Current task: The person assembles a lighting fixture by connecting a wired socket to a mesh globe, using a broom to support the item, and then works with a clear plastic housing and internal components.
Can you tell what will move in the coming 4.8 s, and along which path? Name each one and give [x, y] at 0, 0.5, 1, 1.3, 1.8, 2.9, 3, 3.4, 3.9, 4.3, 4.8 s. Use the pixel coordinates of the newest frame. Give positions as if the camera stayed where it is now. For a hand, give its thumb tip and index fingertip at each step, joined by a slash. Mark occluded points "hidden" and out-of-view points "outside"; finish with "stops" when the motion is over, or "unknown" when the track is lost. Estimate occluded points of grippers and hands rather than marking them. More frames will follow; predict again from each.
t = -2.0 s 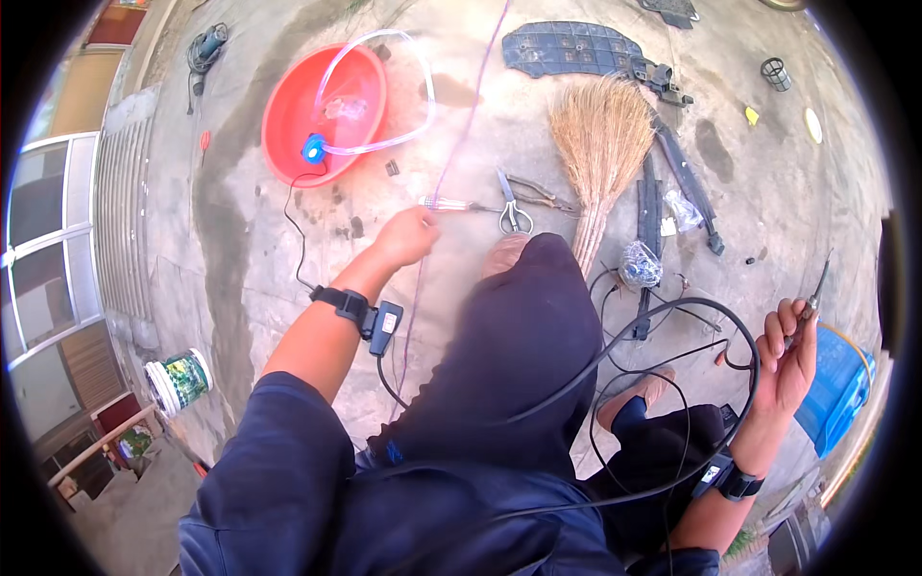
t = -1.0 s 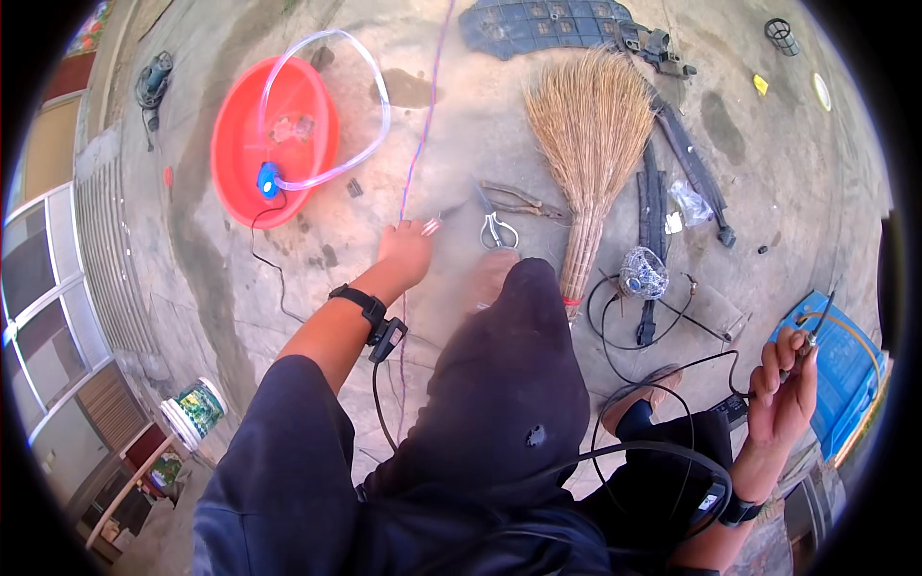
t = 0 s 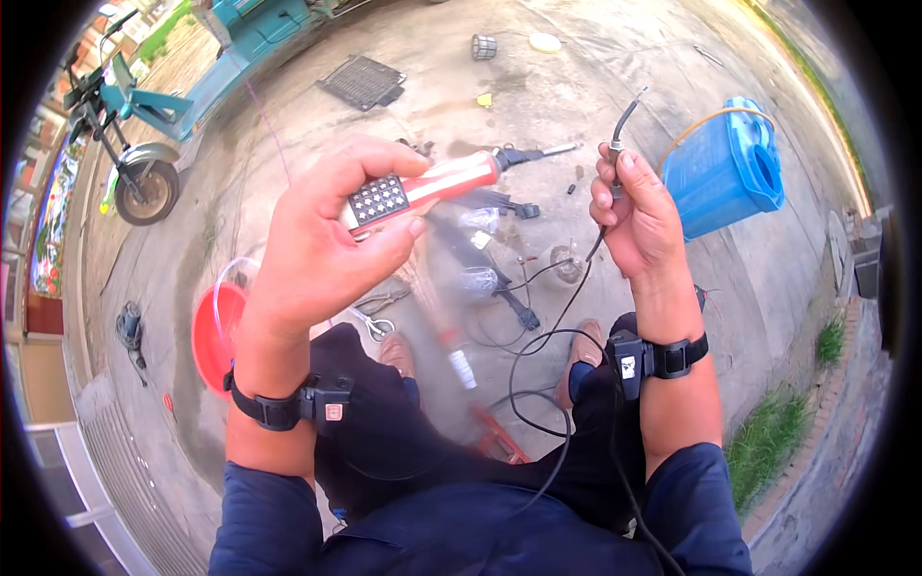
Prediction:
screwdriver with stars-and-stripes handle: [449, 180] [513, 193] [513, 196] [513, 198] [516, 201] [504, 201] [504, 198] [504, 201] [504, 200] [499, 197] [495, 203]
black cord with threaded metal fitting: [615, 151] [635, 159] [623, 158] [622, 158] [619, 159] [613, 159] stops
left hand: [409, 222]/[416, 174] [477, 230]/[485, 191] unknown
right hand: [626, 155]/[604, 151] [648, 161]/[619, 158] [637, 159]/[605, 156] [635, 160]/[606, 157] stops

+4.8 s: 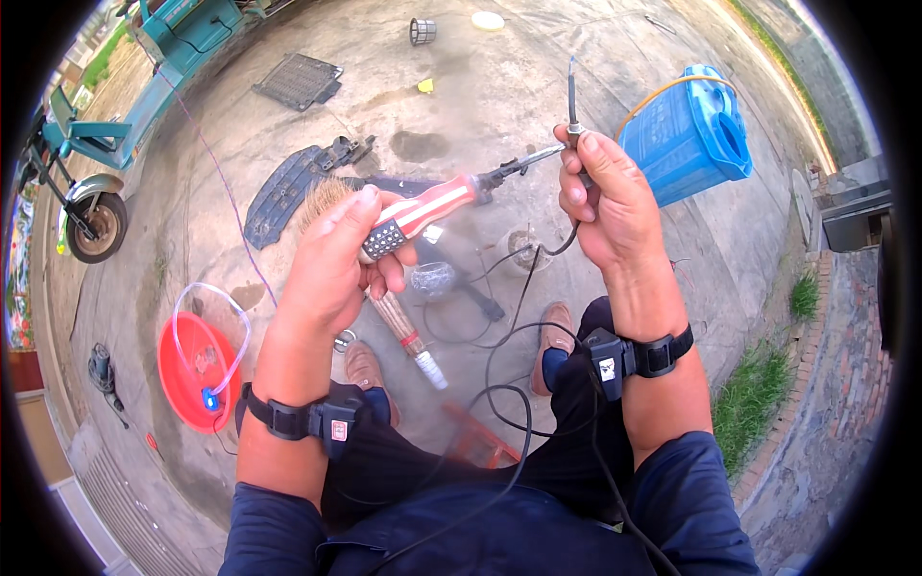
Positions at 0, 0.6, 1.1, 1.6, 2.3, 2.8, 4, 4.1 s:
screwdriver with stars-and-stripes handle: [439, 203] [364, 170] [366, 170] [299, 168] [245, 177] [233, 176] [166, 184] [169, 183]
wire mesh globe lamp: [431, 279] [431, 279] [431, 279] [431, 279] [431, 279] [431, 279] [423, 259] [423, 259]
black cord with threaded metal fitting: [573, 134] [518, 174] [453, 235] [454, 255] [455, 275] [432, 273] [440, 267] [440, 264]
left hand: [367, 189]/[402, 207] [402, 206]/[415, 176] [437, 215]/[409, 196] [354, 178]/[338, 159] [285, 159]/[283, 157] [268, 164]/[272, 158] [196, 159]/[197, 154] [196, 161]/[201, 155]
right hand: [586, 136]/[557, 133] [533, 164]/[501, 181] [460, 219]/[442, 245] [453, 238]/[443, 269] [455, 261]/[439, 272] [432, 266]/[421, 276] [439, 258]/[428, 260] [438, 255]/[426, 256]

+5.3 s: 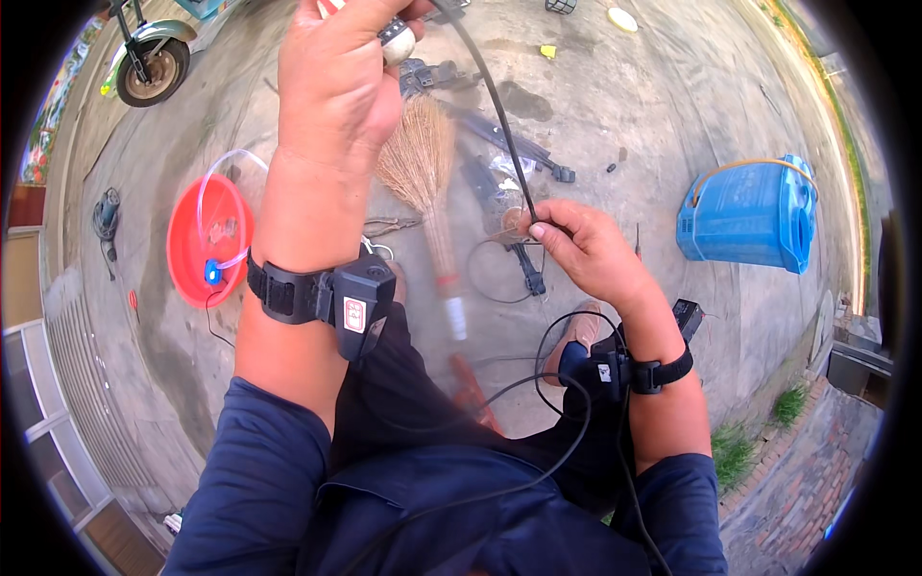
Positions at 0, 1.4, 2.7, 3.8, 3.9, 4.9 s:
screwdriver with stars-and-stripes handle: [360, 17] [516, 121] [475, 78] [492, 76] [495, 76] [504, 75]
wire mesh globe lamp: [507, 216] [585, 199] [537, 155] [537, 152] [538, 152] [548, 149]
black cord with threaded metal fitting: [534, 226] [732, 153] [697, 149] [602, 158] [602, 158] [611, 168]
left hand: outside [549, 169]/[536, 148] [526, 115]/[495, 89] [536, 117]/[503, 89] [536, 117]/[504, 89] [548, 115]/[519, 95]
right hand: [538, 230]/[530, 226] [769, 159]/[744, 128] [722, 153]/[709, 132] [579, 176]/[586, 147] [579, 176]/[586, 148] [574, 181]/[591, 153]

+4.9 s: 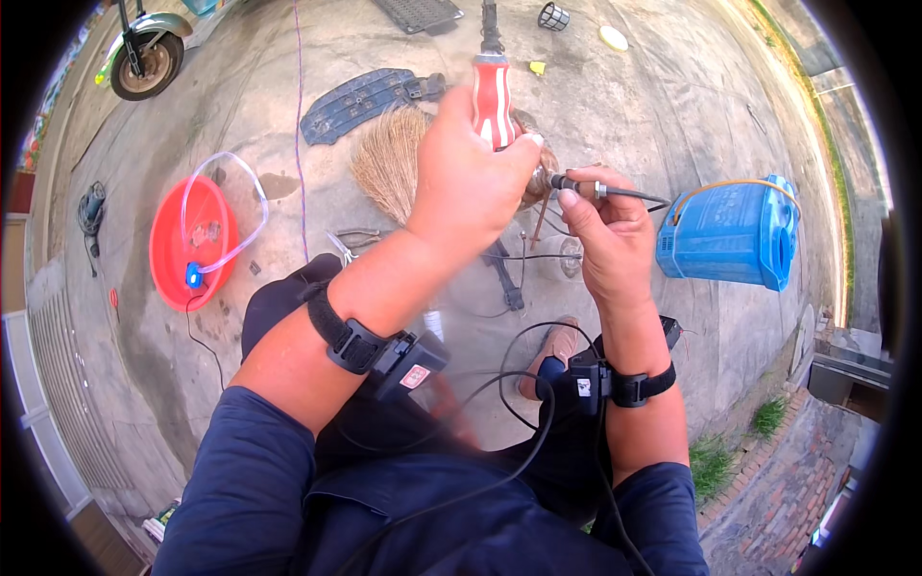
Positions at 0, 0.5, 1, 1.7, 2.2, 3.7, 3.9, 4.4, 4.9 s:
screwdriver with stars-and-stripes handle: [491, 95] [491, 99] [458, 81] [511, 125] [505, 118] [516, 137] [515, 136] stops
wire mesh globe lamp: [530, 170] [531, 170] [552, 159] [586, 185] [586, 182] [582, 193] stops
black cord with threaded metal fitting: [592, 190] [599, 187] [665, 178] [694, 191] [691, 173] [681, 171] [682, 171] [689, 166] [686, 165]
left hand: [532, 137]/[504, 115] [533, 141]/[504, 125] [522, 121]/[492, 98] [533, 148]/[553, 141] [567, 201]/[543, 125] [572, 212]/[560, 144] [569, 215]/[555, 143] [573, 214]/[561, 138] [568, 226]/[541, 129]
right hand: [555, 202]/[573, 175] [564, 197]/[573, 176] [644, 182]/[639, 162] [688, 196]/[682, 175] [689, 180]/[676, 161] [683, 166]/[665, 174] [682, 169]/[666, 171] [683, 172]/[673, 180] [684, 169]/[672, 176]

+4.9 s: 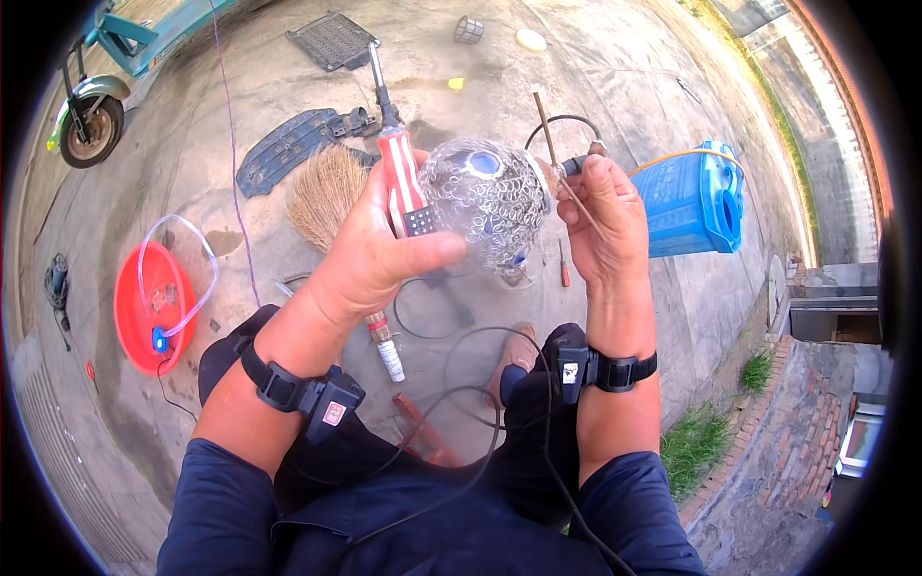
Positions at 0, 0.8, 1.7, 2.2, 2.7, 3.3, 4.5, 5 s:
right hand: [590, 159]/[579, 169] [592, 167]/[576, 154] [592, 166]/[575, 153] [594, 166]/[582, 155] [594, 166]/[572, 153] [594, 179]/[588, 166] stops

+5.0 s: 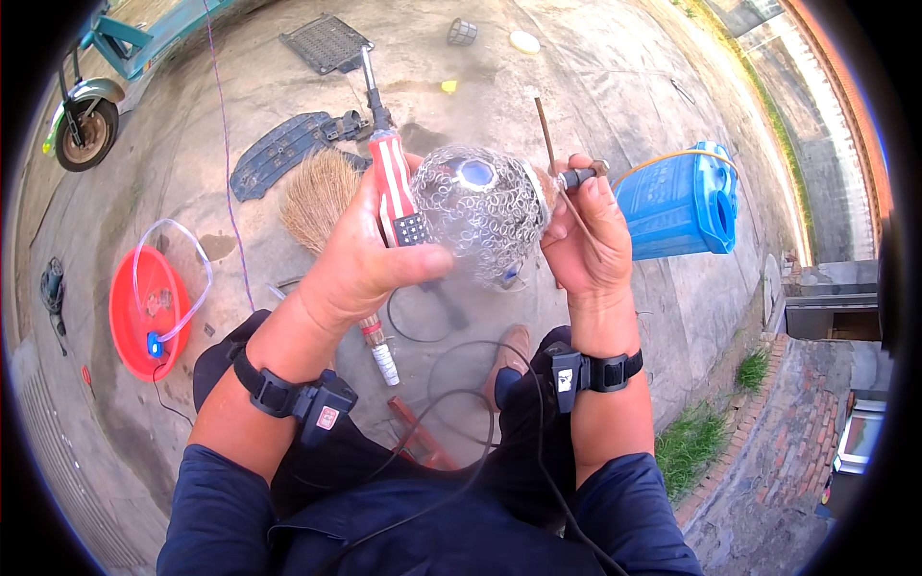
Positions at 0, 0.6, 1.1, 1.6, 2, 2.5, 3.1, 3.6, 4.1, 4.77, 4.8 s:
right hand: [592, 178]/[573, 159] [586, 184]/[573, 162] [579, 180]/[571, 171] [588, 181]/[571, 164] [578, 177]/[562, 167] [580, 181]/[567, 168] [583, 180]/[563, 162] [578, 178]/[556, 163] [619, 167]/[568, 150] [600, 168]/[554, 155] [594, 168]/[547, 158]

